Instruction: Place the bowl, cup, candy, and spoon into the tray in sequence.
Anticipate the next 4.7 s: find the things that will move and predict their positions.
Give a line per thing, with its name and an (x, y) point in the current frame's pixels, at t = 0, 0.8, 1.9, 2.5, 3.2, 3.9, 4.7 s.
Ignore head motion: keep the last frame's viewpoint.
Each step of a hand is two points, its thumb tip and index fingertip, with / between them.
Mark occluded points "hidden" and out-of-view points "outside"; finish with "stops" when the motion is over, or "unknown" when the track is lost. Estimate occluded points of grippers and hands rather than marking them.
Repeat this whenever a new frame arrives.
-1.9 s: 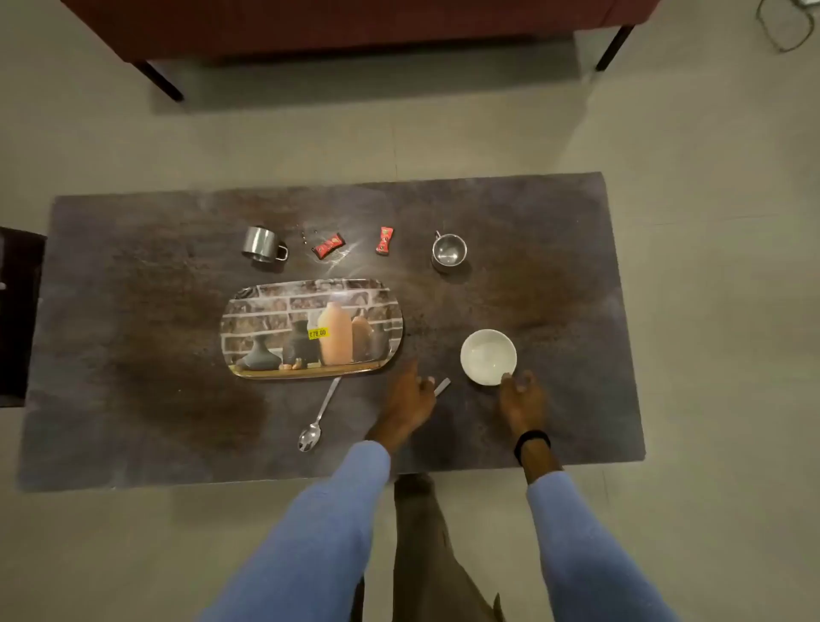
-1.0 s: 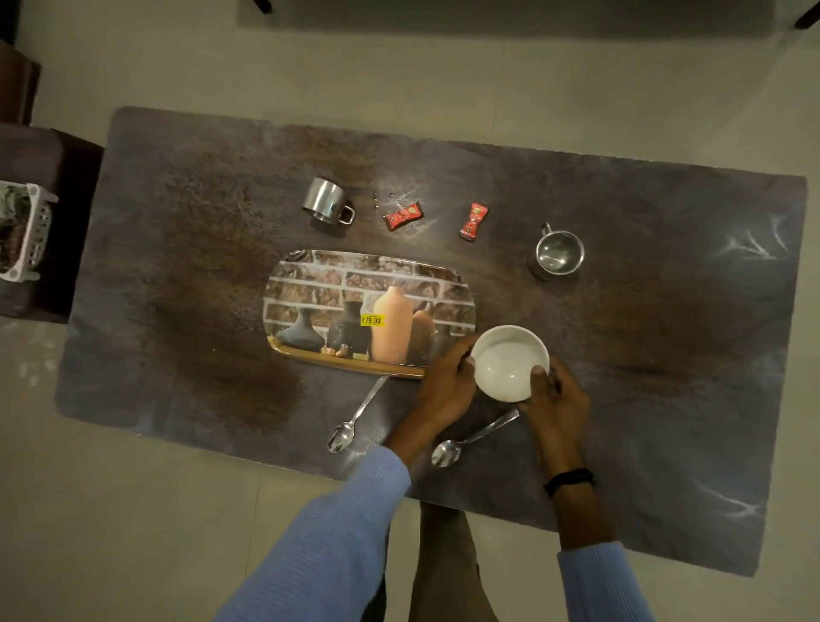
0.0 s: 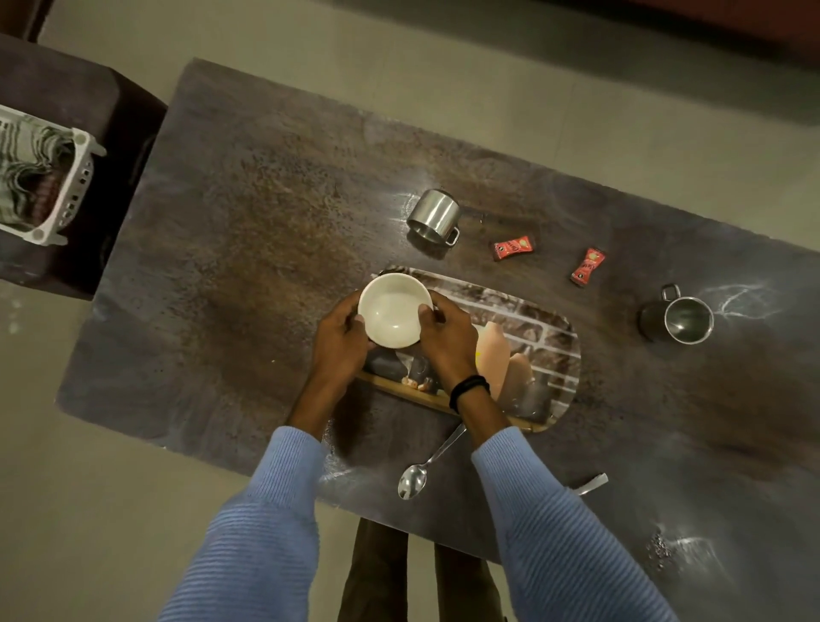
steel cup: (433, 215) (433, 212) (522, 381) (537, 396) stops
steel cup: (685, 321) (685, 321) (685, 321) (685, 321) (681, 319) (567, 338) (550, 343)
left hand: (360, 313)/(368, 290) (404, 224)/(411, 191) (505, 367)/(505, 357) (528, 379)/(536, 372) (661, 316)/(648, 323) (546, 331)/(555, 318) (534, 288)/(526, 274)
right hand: (427, 307)/(420, 296) (427, 242)/(447, 189) (535, 379)/(526, 354) (550, 397)/(539, 379) (690, 310)/(680, 305) (586, 344)/(571, 325) (610, 305)/(599, 309)

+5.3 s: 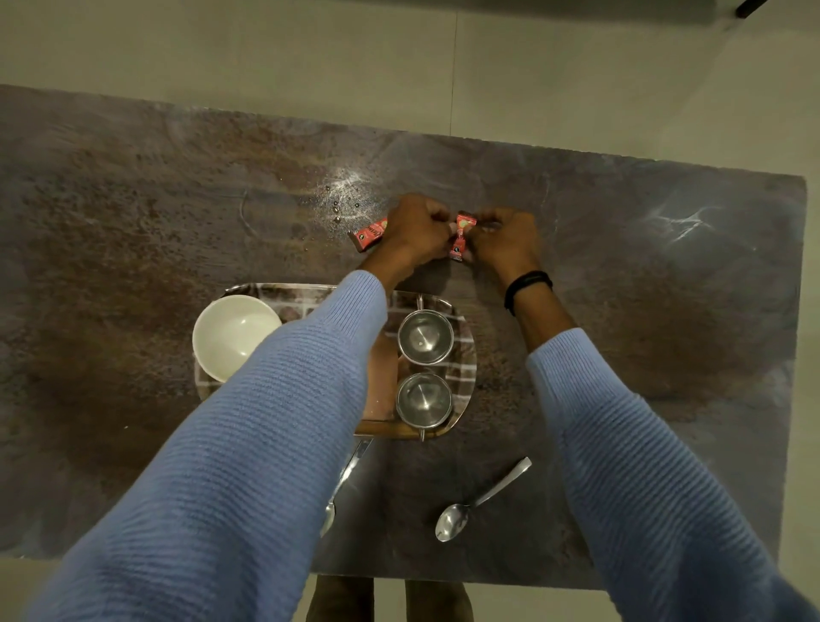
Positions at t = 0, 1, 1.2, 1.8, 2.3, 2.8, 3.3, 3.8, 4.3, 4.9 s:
red wrapped candy: (461, 237) (370, 335) stops
red wrapped candy: (372, 233) (372, 233) (372, 233) (370, 234) (360, 231) (343, 387) (356, 401) (369, 389) (369, 398) (369, 398)
left hand: (451, 232)/(456, 229) (377, 347)/(366, 334) (377, 341)/(364, 336) (347, 336)/(335, 322) (327, 335)/(332, 333) (341, 375)/(349, 370) (362, 420)/(355, 411) (350, 409)/(357, 407) (355, 439)/(355, 446) (446, 519)/(441, 528)
right hand: (467, 232)/(467, 222) (378, 306)/(375, 298) (380, 296)/(376, 291) (376, 245)/(373, 230) (372, 237)/(382, 234) (361, 390)/(357, 371) (367, 401)/(363, 397) (367, 405)/(371, 400) (362, 482)/(369, 471) (498, 497)/(489, 490)

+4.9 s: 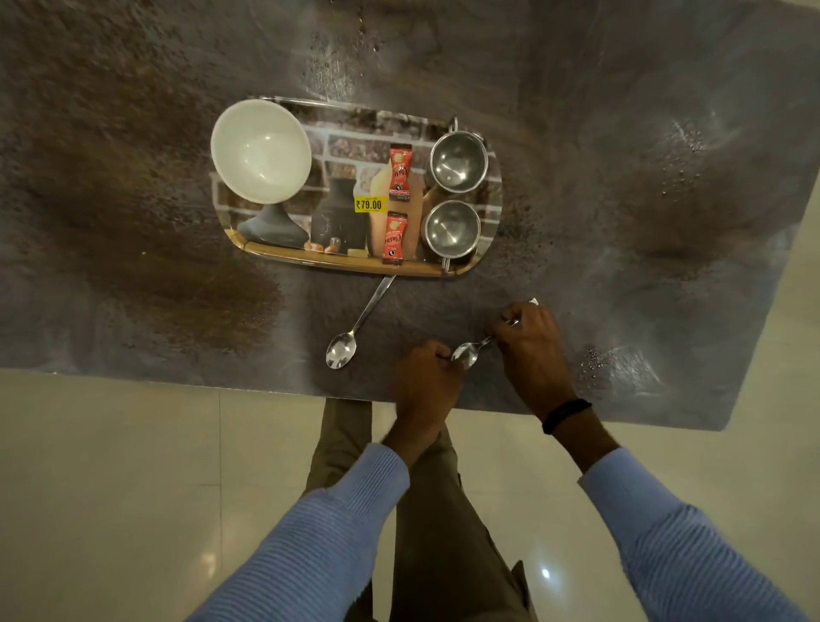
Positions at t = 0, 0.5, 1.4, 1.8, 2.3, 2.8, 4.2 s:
steel spoon: (491, 339) (398, 317) (303, 183) (302, 174) (302, 174) (302, 174) (322, 177)
steel spoon: (360, 322) (360, 322) (360, 322) (360, 322) (357, 330) (353, 265) (366, 186)
left hand: (460, 353)/(454, 362) (378, 283)/(378, 275) (331, 247)/(332, 246) (313, 278)/(318, 283) (317, 320)/(317, 320) (336, 212)/(342, 200) (329, 222)/(328, 226)
right hand: (507, 340)/(499, 334) (399, 324)/(396, 323) (320, 191)/(327, 198) (348, 272)/(334, 271) (379, 325)/(382, 328) (351, 275)/(354, 276) (363, 236)/(365, 239)

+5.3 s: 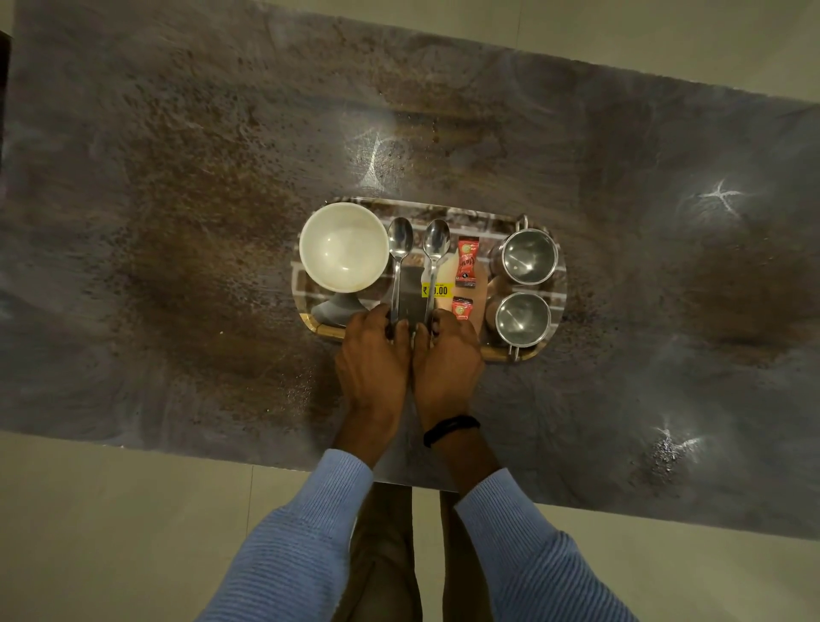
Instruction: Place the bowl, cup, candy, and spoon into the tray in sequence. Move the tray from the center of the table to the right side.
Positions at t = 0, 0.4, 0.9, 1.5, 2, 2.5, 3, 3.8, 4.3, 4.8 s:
white bowl: (343, 247) (343, 247) (343, 247) (343, 247) (483, 221) (771, 225) outside outside stops
steel cup: (523, 319) (523, 319) (523, 319) (523, 319) (610, 380) (779, 427) outside (809, 395) outside outside
steel cup: (528, 257) (528, 257) (528, 257) (528, 257) (647, 324) outside outside outside outside outside
red wrapped candy: (466, 260) (466, 260) (466, 260) (466, 260) (582, 298) (787, 345) outside outside stops
red wrapped candy: (461, 310) (461, 310) (461, 310) (461, 310) (546, 355) (725, 371) (805, 352) (768, 336) (785, 335) (785, 335)
steel spoon: (397, 274) (398, 279) (398, 279) (398, 279) (501, 280) (724, 289) outside outside outside outside
steel spoon: (433, 276) (434, 282) (434, 282) (434, 282) (539, 301) (748, 325) outside outside stops
printed serving tray: (429, 278) (429, 278) (429, 278) (432, 288) (533, 299) (746, 324) outside outside outside outside
left hand: (402, 315)/(396, 315) (368, 326)/(365, 321) (286, 263)/(290, 261) (299, 264)/(305, 264) (412, 218)/(421, 226) (693, 194)/(702, 197) outside outside outside (628, 235)/(613, 211)
right hand: (422, 324)/(427, 320) (432, 345)/(430, 346) (569, 295)/(574, 297) (562, 311)/(558, 305) (645, 379)/(640, 371) (809, 441)/(779, 436) outside/(814, 433) (807, 434)/(801, 428) (806, 447)/(775, 447) (733, 355)/(722, 365)

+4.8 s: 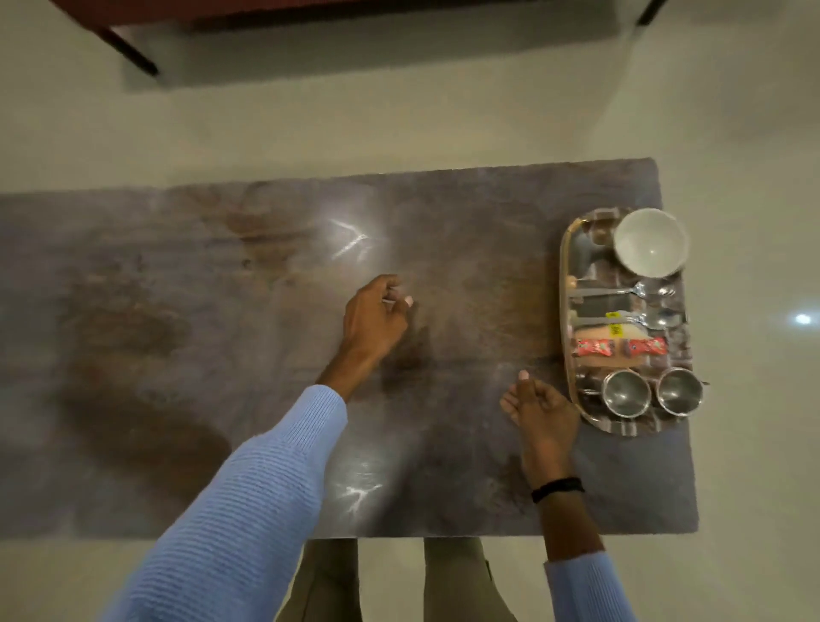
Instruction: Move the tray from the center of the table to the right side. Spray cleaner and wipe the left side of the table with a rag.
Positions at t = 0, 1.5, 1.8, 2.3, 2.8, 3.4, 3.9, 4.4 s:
green and white checked rag: hidden outside outside outside outside outside (54, 288) (80, 280)
left hand: (406, 299)/(398, 281) outside outside outside outside outside outside outside
right hand: (523, 376)/(515, 386) outside outside outside outside outside (77, 265)/(92, 269) (84, 297)/(100, 265)

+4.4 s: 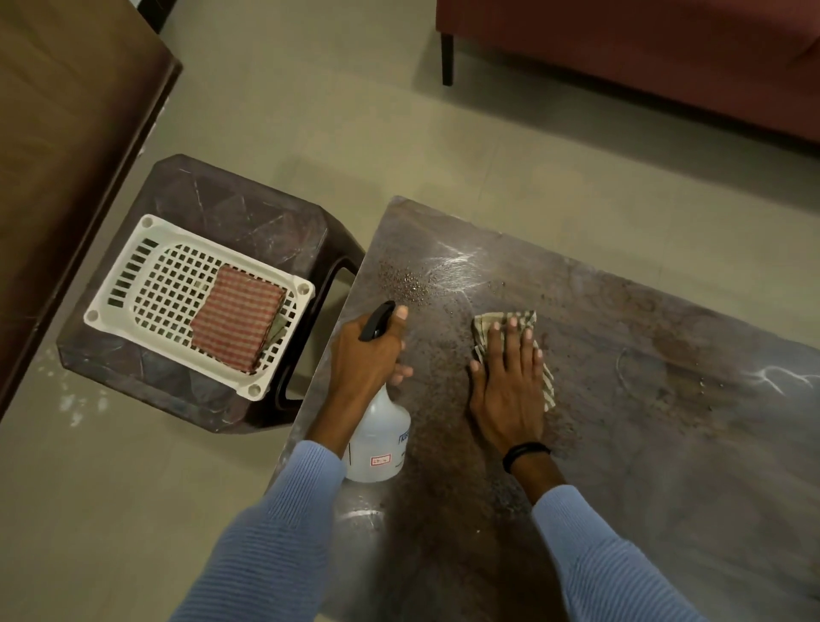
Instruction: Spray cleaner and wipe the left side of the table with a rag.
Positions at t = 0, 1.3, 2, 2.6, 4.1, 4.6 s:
white spray bottle with black trigger: (377, 408) (336, 437) (328, 492) (332, 546) outside outside
green and white checked rag: (511, 355) (467, 255) (368, 326) (453, 295) (341, 419) (313, 447)
left hand: (404, 305)/(402, 326) (351, 334)/(357, 364) (335, 383)/(345, 410) (340, 427)/(348, 467) (239, 539)/(258, 551) (205, 590)/(228, 601)
right hand: (479, 361)/(499, 329) (437, 269)/(449, 234) (352, 363)/(349, 322) (429, 310)/(437, 276) (315, 446)/(324, 398) (280, 481)/(296, 427)

